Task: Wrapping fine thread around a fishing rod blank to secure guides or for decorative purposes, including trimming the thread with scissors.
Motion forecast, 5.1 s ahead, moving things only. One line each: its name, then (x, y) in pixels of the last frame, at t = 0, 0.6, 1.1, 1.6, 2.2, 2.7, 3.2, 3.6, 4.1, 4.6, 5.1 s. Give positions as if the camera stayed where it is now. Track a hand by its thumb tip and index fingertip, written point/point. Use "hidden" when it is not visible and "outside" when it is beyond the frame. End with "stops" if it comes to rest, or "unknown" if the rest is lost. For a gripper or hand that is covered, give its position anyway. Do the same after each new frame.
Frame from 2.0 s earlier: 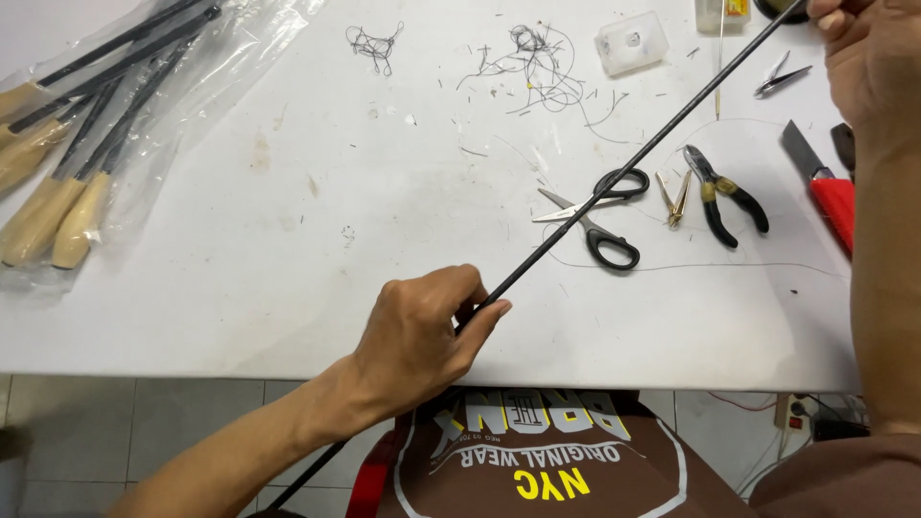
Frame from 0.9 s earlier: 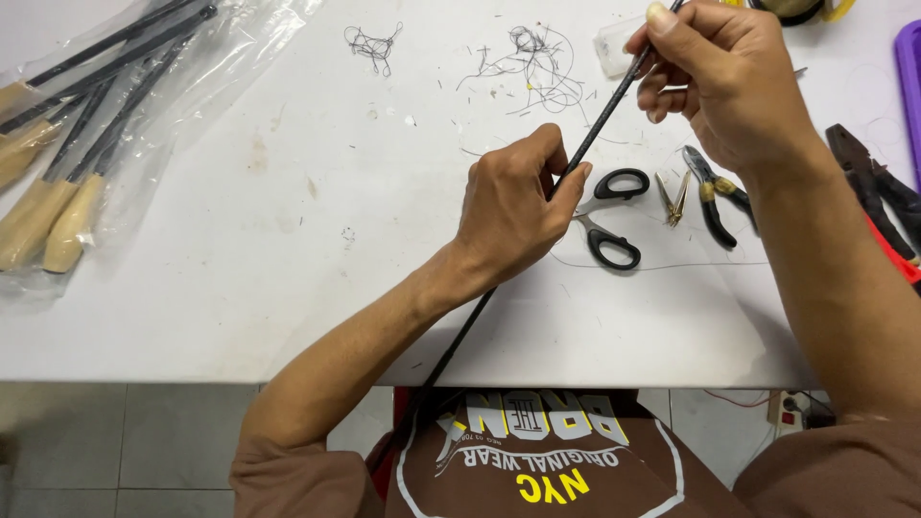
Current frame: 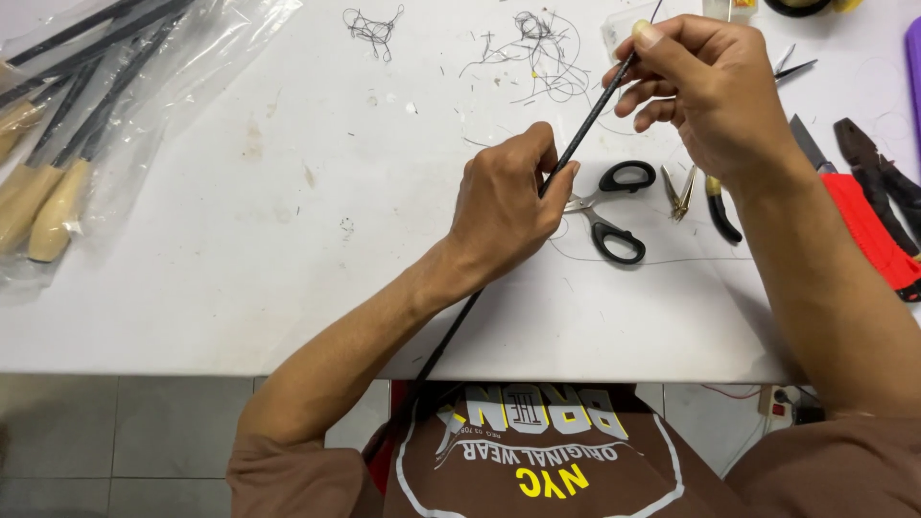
black fishing rod with wooden handle: (544, 190) (484, 223) (523, 212) (519, 231) (508, 253) (483, 245) (483, 248) (482, 244) (474, 236) (490, 235) (486, 235)
thin strand of thread: (691, 259) (691, 259) (691, 259) (691, 259) (691, 259) (691, 259) (691, 259) (691, 259) (691, 259) (727, 218) (617, 186)
left hand: (568, 166)/(538, 177) (565, 66)/(542, 83) (619, 14)/(591, 43) (594, 127)/(548, 143) (551, 172)/(554, 192) (513, 161)/(531, 162) (514, 169)/(523, 164) (516, 164)/(525, 166) (506, 160)/(515, 163) (525, 163)/(548, 169) (520, 171)/(543, 179)
right hand: (635, 29)/(625, 62) (596, 160)/(572, 136) (453, 300)/(452, 321) (492, 259)/(480, 294) (485, 321)/(490, 340) (596, 265)/(597, 241) (560, 250)/(568, 247) (615, 197)/(617, 190) (545, 247)/(561, 238) (593, 204)/(593, 208) (612, 177)/(588, 149)

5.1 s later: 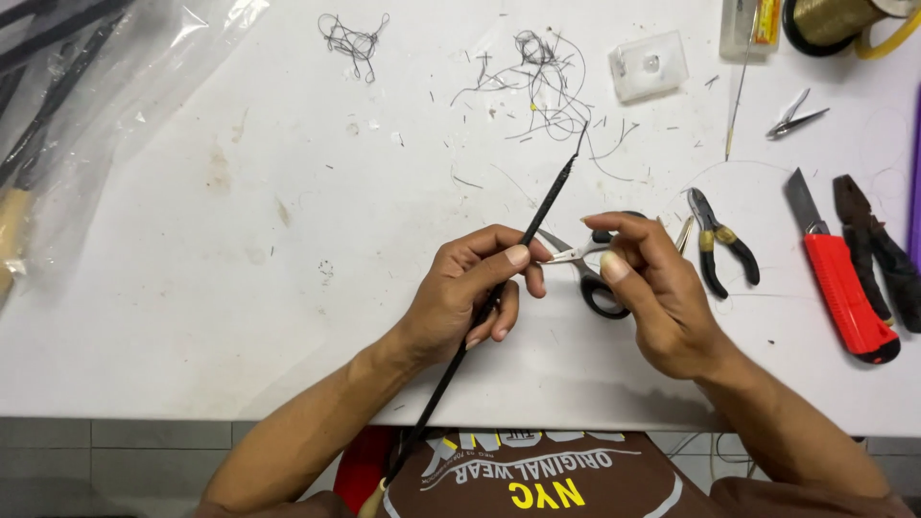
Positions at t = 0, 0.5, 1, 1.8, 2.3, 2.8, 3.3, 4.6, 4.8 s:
black fishing rod with wooden handle: (481, 317) (454, 321) (468, 317) (493, 326) (477, 312) (477, 323) (517, 353) (515, 380) (518, 385)
thin strand of thread: (619, 259) (617, 226) (656, 205) (643, 222) (661, 195) (651, 196) (697, 202) (621, 263) (619, 264)
left hand: (520, 252)/(544, 258) (495, 228)/(523, 213) (515, 238)/(533, 226) (547, 257)/(562, 251) (516, 248)/(533, 239) (524, 248)/(541, 237) (581, 259)/(597, 247) (592, 293)/(591, 249) (593, 297)/(586, 252)
right hand: (615, 259)/(592, 223) (638, 220)/(636, 208) (675, 204)/(683, 196) (660, 220)/(663, 211) (680, 201)/(673, 203) (664, 206)/(661, 209) (722, 217)/(715, 217) (634, 274)/(635, 270) (636, 274)/(639, 279)

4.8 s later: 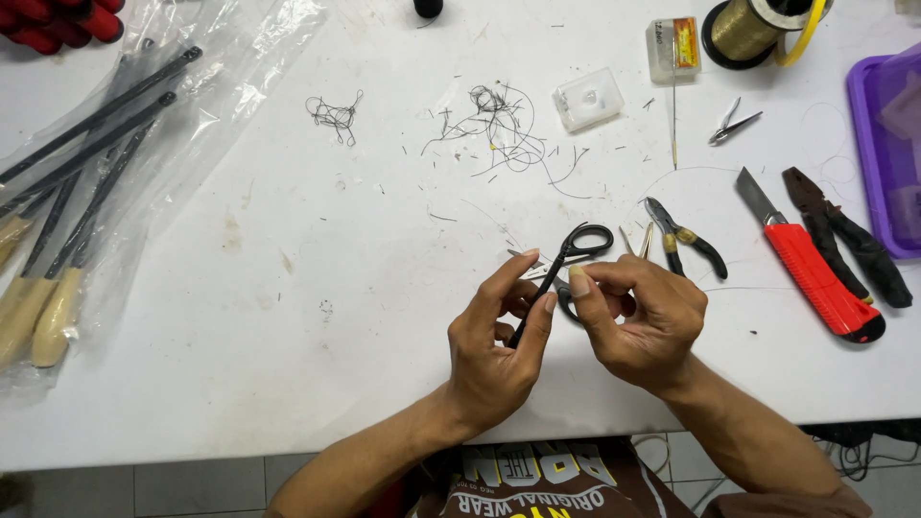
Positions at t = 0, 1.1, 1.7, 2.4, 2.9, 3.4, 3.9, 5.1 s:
black fishing rod with wooden handle: (486, 381) (490, 380) (504, 382) (513, 388) (511, 396) (503, 403) stops
thin strand of thread: (571, 268) (585, 278) (587, 274) (589, 247) (586, 245) (577, 275) (603, 274) (592, 285)
left hand: (546, 297)/(530, 258) (540, 290)/(553, 253) (546, 306)/(577, 274) (543, 272)/(571, 266) (574, 251)/(582, 260) (564, 275)/(572, 281) (547, 273)/(558, 279) (563, 273)/(567, 283)
right hand: (580, 273)/(584, 277) (596, 283)/(605, 214) (597, 281)/(582, 260) (590, 251)/(590, 247) (584, 251)/(584, 245) (568, 277)/(573, 268) (620, 285)/(607, 268) (597, 289)/(593, 292)

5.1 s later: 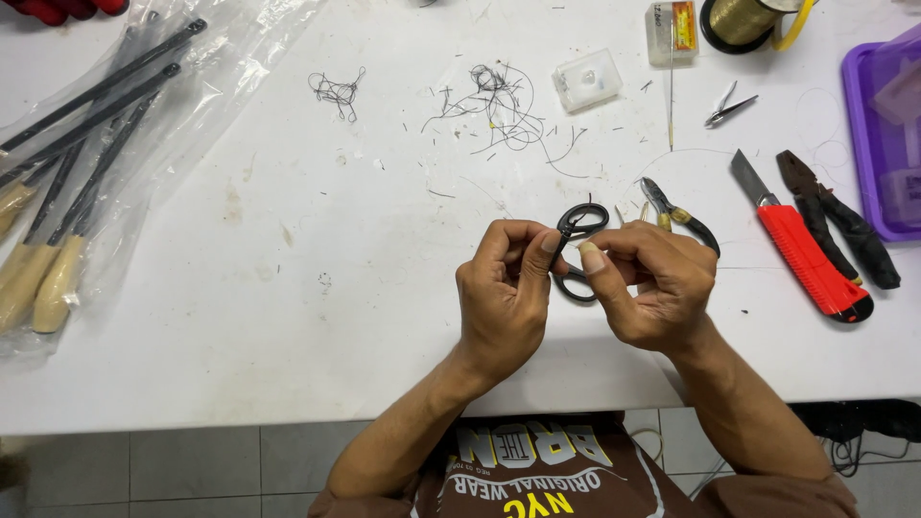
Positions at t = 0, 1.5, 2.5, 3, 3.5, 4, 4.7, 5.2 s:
thin strand of thread: (580, 243) (574, 246) (583, 231) (600, 232) (599, 232) (599, 235) (592, 242) (592, 243)
left hand: (552, 230)/(556, 242) (554, 237)/(560, 245) (572, 249)/(570, 223) (551, 246)/(554, 215) (545, 241)/(558, 216) (553, 253)/(553, 237) (545, 245)/(563, 262) (546, 241)/(559, 267)
right hand: (585, 247)/(581, 251) (580, 251)/(570, 248) (596, 238)/(589, 236) (616, 236)/(613, 238) (614, 235)/(613, 238) (613, 239)/(613, 242) (609, 242)/(609, 245) (608, 244)/(609, 247)

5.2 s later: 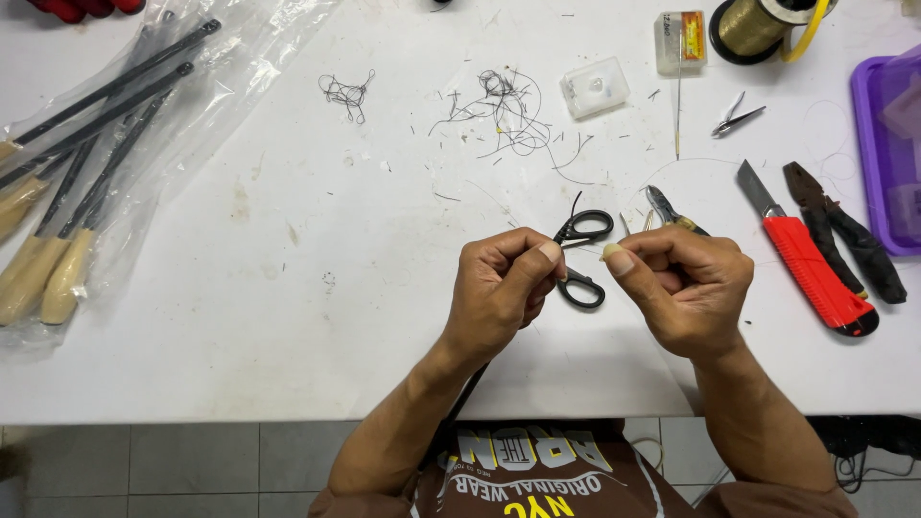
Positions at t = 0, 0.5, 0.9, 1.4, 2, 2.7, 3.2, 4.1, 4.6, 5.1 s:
thin strand of thread: (599, 250) (593, 269) (599, 261) (602, 260) (598, 258) (600, 253) (599, 254) (594, 254) (569, 254) (527, 244)
left hand: (553, 246)/(565, 273) (556, 247)/(569, 270) (554, 247)/(568, 276) (561, 257)/(569, 267) (564, 262)/(563, 269) (554, 254)/(572, 257) (554, 254)/(568, 257) (582, 259)/(575, 254) (573, 250)/(575, 249) (565, 252)/(540, 283)
right hand: (615, 251)/(615, 254) (606, 272)/(606, 277) (615, 262)/(619, 273) (620, 259)/(624, 270) (616, 255)/(619, 265) (615, 253)/(621, 262) (615, 251)/(619, 262) (609, 252)/(610, 264) (577, 259)/(582, 209) (534, 240)/(548, 233)

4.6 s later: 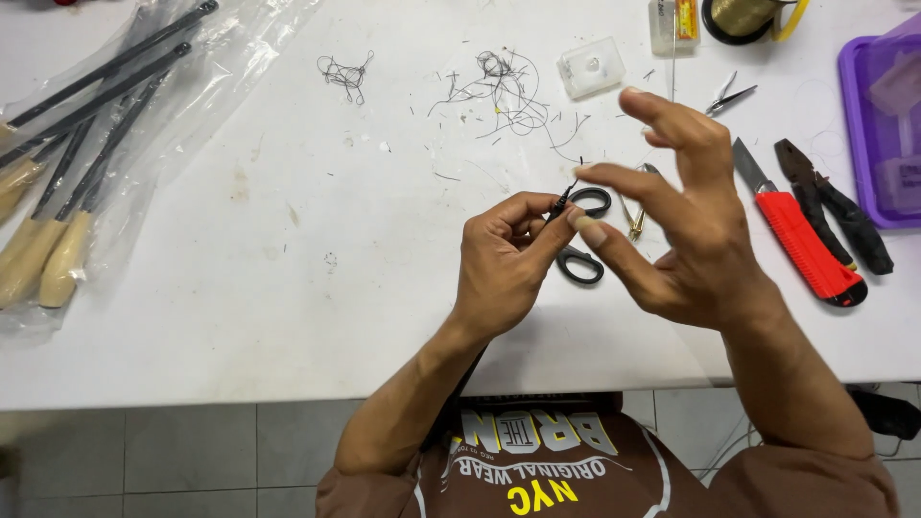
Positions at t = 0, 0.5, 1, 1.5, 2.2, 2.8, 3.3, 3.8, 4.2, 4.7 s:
thin strand of thread: (574, 213) (534, 204) (654, 139) hidden hidden hidden hidden hidden hidden hidden
gold nail clipper: (636, 222) (636, 222) (636, 222) (627, 220) (639, 192) (603, 208) (598, 204) (599, 207) stops
left hand: (577, 214)/(578, 214) (570, 215)/(546, 246) (570, 211)/(570, 217) (569, 211)/(571, 218) (571, 208)/(571, 214) stops
right hand: (582, 218)/(587, 167) (540, 200)/(554, 193) (660, 148)/(668, 145) (625, 200)/(641, 215) (640, 214)/(675, 155) (598, 239)/(649, 201) (594, 238)/(646, 201) (599, 240)/(641, 203) (596, 244)/(638, 210) (596, 243)/(636, 211)

